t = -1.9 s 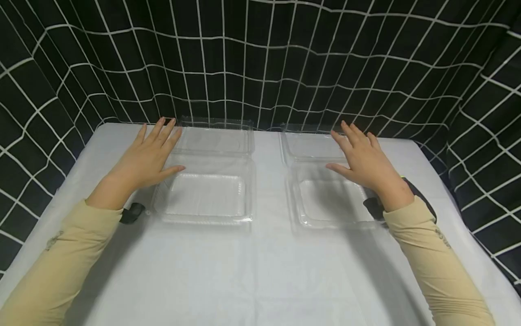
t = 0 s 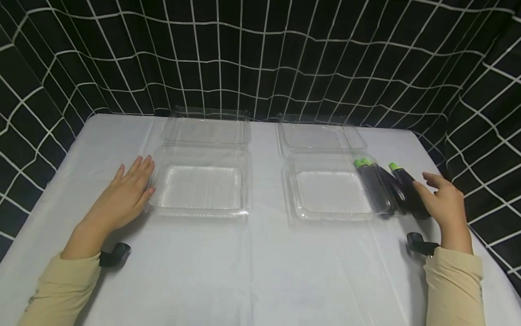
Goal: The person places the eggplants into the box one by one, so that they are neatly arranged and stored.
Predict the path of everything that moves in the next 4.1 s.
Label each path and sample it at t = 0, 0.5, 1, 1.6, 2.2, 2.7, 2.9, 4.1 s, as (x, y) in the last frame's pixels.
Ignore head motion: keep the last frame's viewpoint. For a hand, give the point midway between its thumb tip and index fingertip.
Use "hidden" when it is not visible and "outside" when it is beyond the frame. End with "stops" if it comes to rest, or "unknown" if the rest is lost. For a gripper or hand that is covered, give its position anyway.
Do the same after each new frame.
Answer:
dark purple eggplant with green stem: (409, 191) (410, 190) (411, 188) (416, 186) (420, 174) (406, 158) (395, 154) (339, 147)
right hand: (417, 175) (416, 185) (416, 187) (421, 187) (425, 175) (415, 163) (404, 160) (353, 151)

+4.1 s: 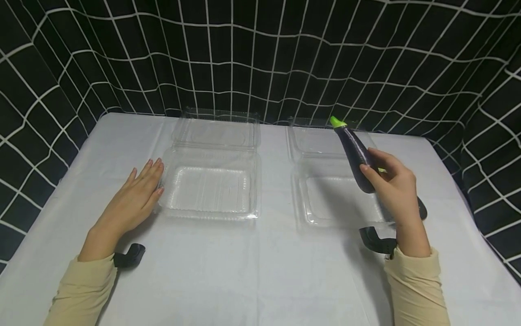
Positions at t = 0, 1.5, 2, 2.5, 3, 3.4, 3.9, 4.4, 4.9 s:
dark purple eggplant with green stem: (356, 154) (299, 152) (280, 155) (258, 158) (240, 165) (226, 172) (213, 180) (209, 186) (210, 194)
right hand: (366, 157) (315, 156) (299, 158) (278, 161) (261, 167) (249, 173) (238, 180) (233, 185) (232, 193)

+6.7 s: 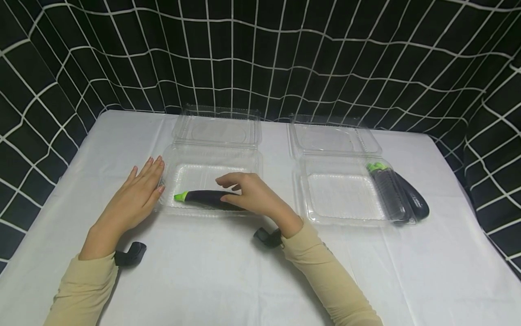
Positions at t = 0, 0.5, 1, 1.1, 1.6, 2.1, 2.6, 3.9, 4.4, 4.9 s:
right hand: (234, 188) (240, 184) (253, 178) (256, 177) (271, 174) (287, 170) (297, 168) (336, 161) (351, 159) (362, 160)

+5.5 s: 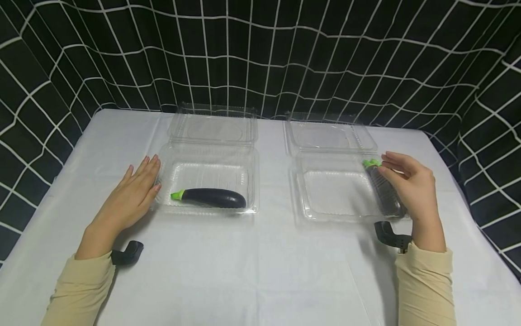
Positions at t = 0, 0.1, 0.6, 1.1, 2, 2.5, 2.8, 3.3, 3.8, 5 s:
dark purple eggplant with green stem: (405, 189) (405, 189) (405, 189) (405, 189) (402, 186) (402, 185) (401, 184) (403, 178) (408, 169) (364, 144)
right hand: (381, 160) (385, 160) (401, 166) (409, 171) (409, 183) (407, 186) (408, 186) (413, 182) (419, 173) (382, 154)

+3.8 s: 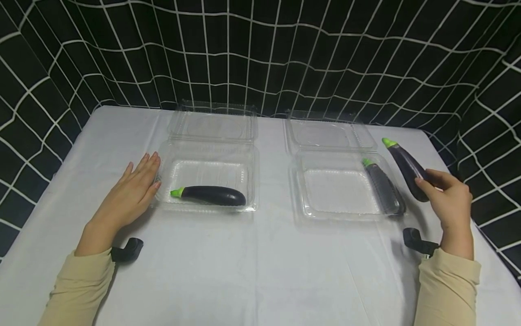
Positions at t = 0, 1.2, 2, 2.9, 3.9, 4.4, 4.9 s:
dark purple eggplant with green stem: (408, 168) (367, 142) (349, 143) (327, 140) (301, 138) (293, 140) (275, 144)
right hand: (419, 172) (382, 152) (364, 151) (344, 147) (322, 145) (314, 148) (299, 150)

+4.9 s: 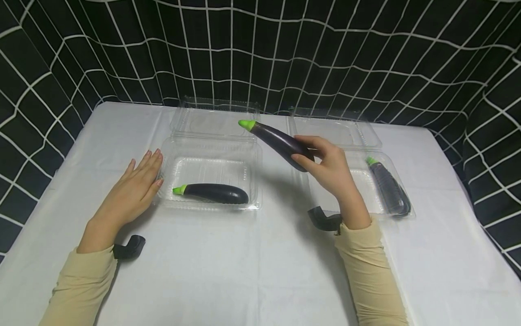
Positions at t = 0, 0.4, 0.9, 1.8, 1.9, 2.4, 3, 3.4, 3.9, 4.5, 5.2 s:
dark purple eggplant with green stem: (278, 142) (264, 143) (237, 148) (216, 161) (215, 163) (214, 170) (216, 172) stops
right hand: (303, 148) (290, 149) (266, 152) (245, 161) (245, 163) (242, 168) (242, 171) (242, 171) (242, 170) (244, 162) (264, 136)

